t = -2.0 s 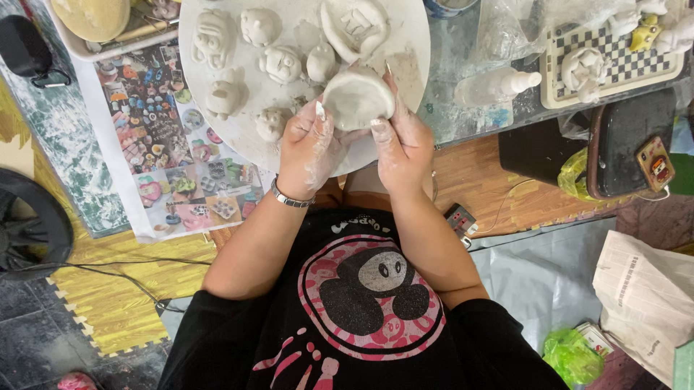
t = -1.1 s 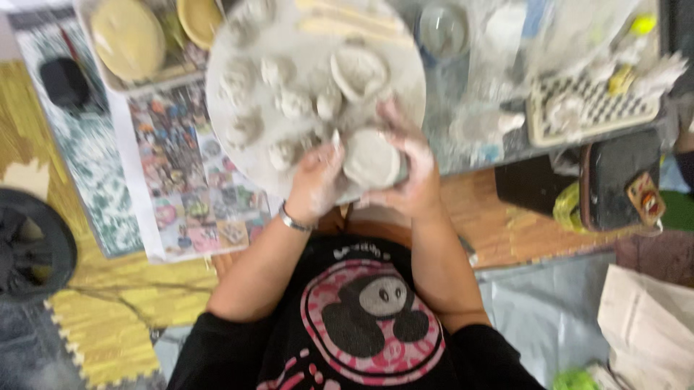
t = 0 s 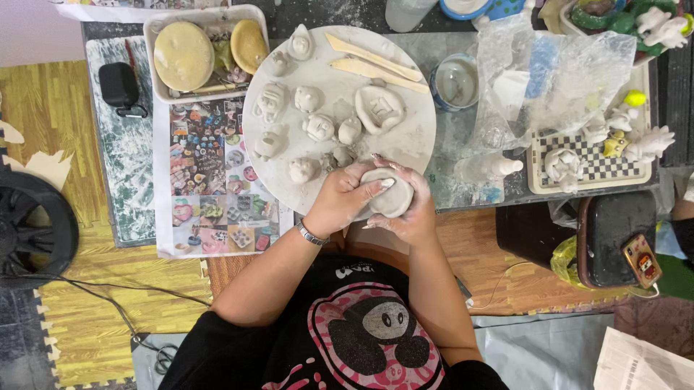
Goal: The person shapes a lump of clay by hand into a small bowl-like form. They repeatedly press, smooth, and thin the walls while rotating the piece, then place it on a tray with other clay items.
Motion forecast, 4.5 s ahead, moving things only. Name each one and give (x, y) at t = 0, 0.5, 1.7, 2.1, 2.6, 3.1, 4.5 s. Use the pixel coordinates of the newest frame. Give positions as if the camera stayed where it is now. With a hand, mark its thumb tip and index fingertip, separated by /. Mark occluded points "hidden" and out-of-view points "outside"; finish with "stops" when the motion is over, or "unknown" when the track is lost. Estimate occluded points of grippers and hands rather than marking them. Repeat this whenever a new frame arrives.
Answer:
small gray clay bowl: (387, 193) (387, 205) (400, 168) (382, 161) (390, 163) (387, 159) (378, 154)
left hand: (382, 185)/(389, 175) (387, 196)/(394, 183) (368, 172)/(382, 155) (358, 163)/(372, 146) (351, 163)/(376, 147) (357, 160)/(372, 140) (353, 159)/(367, 133)
right hand: (372, 227)/(398, 172) (456, 215)/(437, 152) unknown

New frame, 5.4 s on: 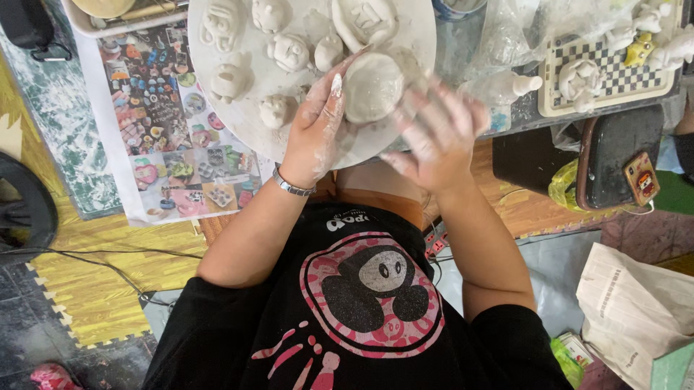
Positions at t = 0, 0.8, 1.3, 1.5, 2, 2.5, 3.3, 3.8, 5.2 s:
small gray clay bowl: (372, 87) (381, 146) (377, 152) (378, 124) (375, 97) (368, 88) (405, 105) (422, 113) (343, 99)
left hand: (336, 87)/(358, 61) (365, 115)/(384, 109) (363, 117)/(384, 126) (350, 100)/(372, 92) (341, 93)/(360, 70) (325, 91)/(353, 58) (354, 119)/(389, 77) (333, 97)/(352, 74) (308, 105)/(344, 55)
right hand: (375, 154)/(387, 98) (415, 180)/(388, 152) (414, 194)/(390, 164) (400, 182)/(393, 139) (342, 179)/(357, 132) (321, 176)/(342, 129) (400, 151)/(412, 92) (453, 135)/(429, 87) (324, 174)/(328, 139)

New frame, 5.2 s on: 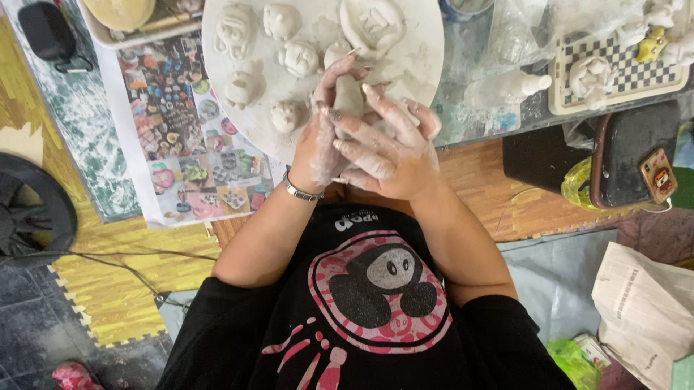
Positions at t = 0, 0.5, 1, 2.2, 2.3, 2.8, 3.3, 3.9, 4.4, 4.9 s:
small gray clay bowl: (349, 106) (362, 110) (378, 134) (383, 118) (383, 118) (382, 118) (382, 121) (386, 120) (384, 120) (385, 129)
left hand: (315, 113)/(349, 64) (341, 120)/(362, 75) (372, 132)/(381, 92) (344, 123)/(378, 82) (339, 117)/(377, 80) (347, 125)/(373, 81) (346, 122)/(382, 82) (348, 122)/(385, 75) (351, 121)/(372, 68) (352, 131)/(378, 78)
right hand: (333, 178)/(336, 145) (342, 172)/(345, 149) (350, 166)/(366, 120) (405, 101)/(378, 89) (401, 110)/(377, 85) (403, 96)/(392, 64) (400, 101)/(400, 58) (424, 90)/(421, 47) (411, 89)/(397, 62) outside

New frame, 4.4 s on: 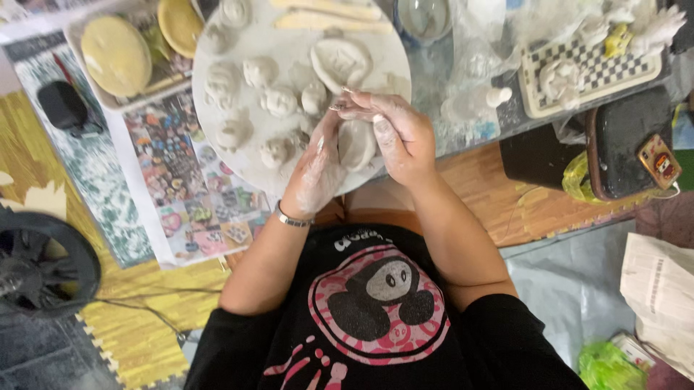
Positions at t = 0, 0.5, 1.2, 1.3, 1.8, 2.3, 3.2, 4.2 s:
small gray clay bowl: (357, 144) (360, 152) (350, 135) (346, 136) (344, 137) (340, 138) (339, 127) (320, 125)
left hand: (324, 150)/(344, 98) (326, 158)/(350, 106) (312, 128)/(345, 94) (307, 125)/(344, 95) (306, 124)/(343, 97) (303, 132)/(341, 100) (316, 145)/(335, 101) (293, 127)/(326, 96)
right hand: (375, 116)/(360, 93) outside (372, 108)/(370, 69) (361, 150)/(360, 112) (345, 188)/(343, 165) (333, 166)/(340, 119) (327, 190)/(329, 151) (325, 173)/(321, 152)

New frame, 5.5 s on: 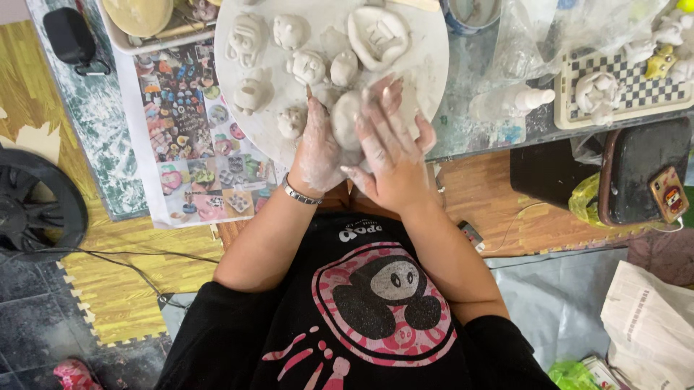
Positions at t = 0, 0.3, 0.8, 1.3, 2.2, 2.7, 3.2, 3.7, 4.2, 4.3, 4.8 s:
small gray clay bowl: (351, 119) (348, 112) (343, 110) (350, 113) (360, 108) (363, 110) (362, 108) (353, 99) (358, 123) (351, 116) (357, 113)
left hand: (304, 94)/(376, 81) (297, 85)/(364, 60) (283, 88)/(358, 64) (293, 90)/(368, 72) (295, 98)/(377, 69) (298, 98)/(380, 74) (298, 96)/(378, 75) (291, 81)/(371, 61) (304, 103)/(376, 85) (296, 95)/(373, 81) (309, 95)/(362, 69)
right hand: (343, 163)/(359, 114) (335, 186)/(333, 152) (339, 181)/(351, 140) (343, 156)/(360, 109) (348, 159)/(348, 132) (350, 166)/(351, 140) (349, 170)/(348, 143) (340, 169)/(335, 138) (337, 159)/(333, 120) (340, 164)/(332, 127) (344, 151)/(342, 110)

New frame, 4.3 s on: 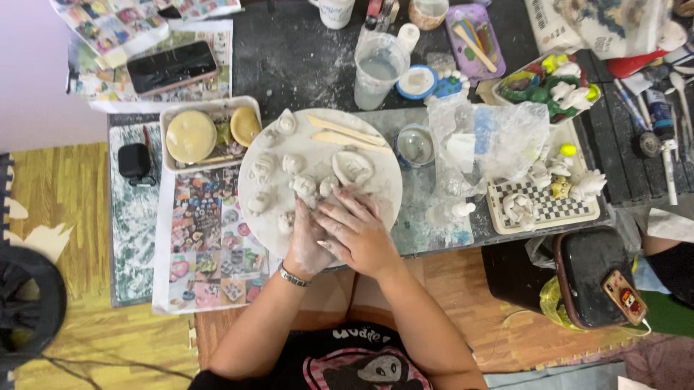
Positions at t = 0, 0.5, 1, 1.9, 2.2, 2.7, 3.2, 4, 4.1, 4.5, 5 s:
small gray clay bowl: (333, 209) (337, 207) (332, 202) (328, 197) (328, 194) (326, 197) (320, 192) (326, 195) stops
left hand: (296, 196)/(348, 188) (304, 197)/(341, 181) (312, 194)/(343, 181) (293, 185)/(333, 173) (293, 185)/(333, 174) (291, 186)/(331, 173) (290, 188)/(327, 173) (291, 186)/(330, 173) (293, 188)/(333, 174) (290, 186)/(329, 173) (296, 184)/(329, 174)
right hand: (326, 244)/(320, 216) (328, 230)/(325, 202) (331, 235)/(334, 200) (324, 235)/(330, 200) (317, 248)/(318, 215) (326, 246)/(333, 212) (320, 252)/(323, 220) (321, 252)/(330, 216) (316, 257)/(322, 220) (328, 251)/(342, 212) (323, 250)/(351, 203)

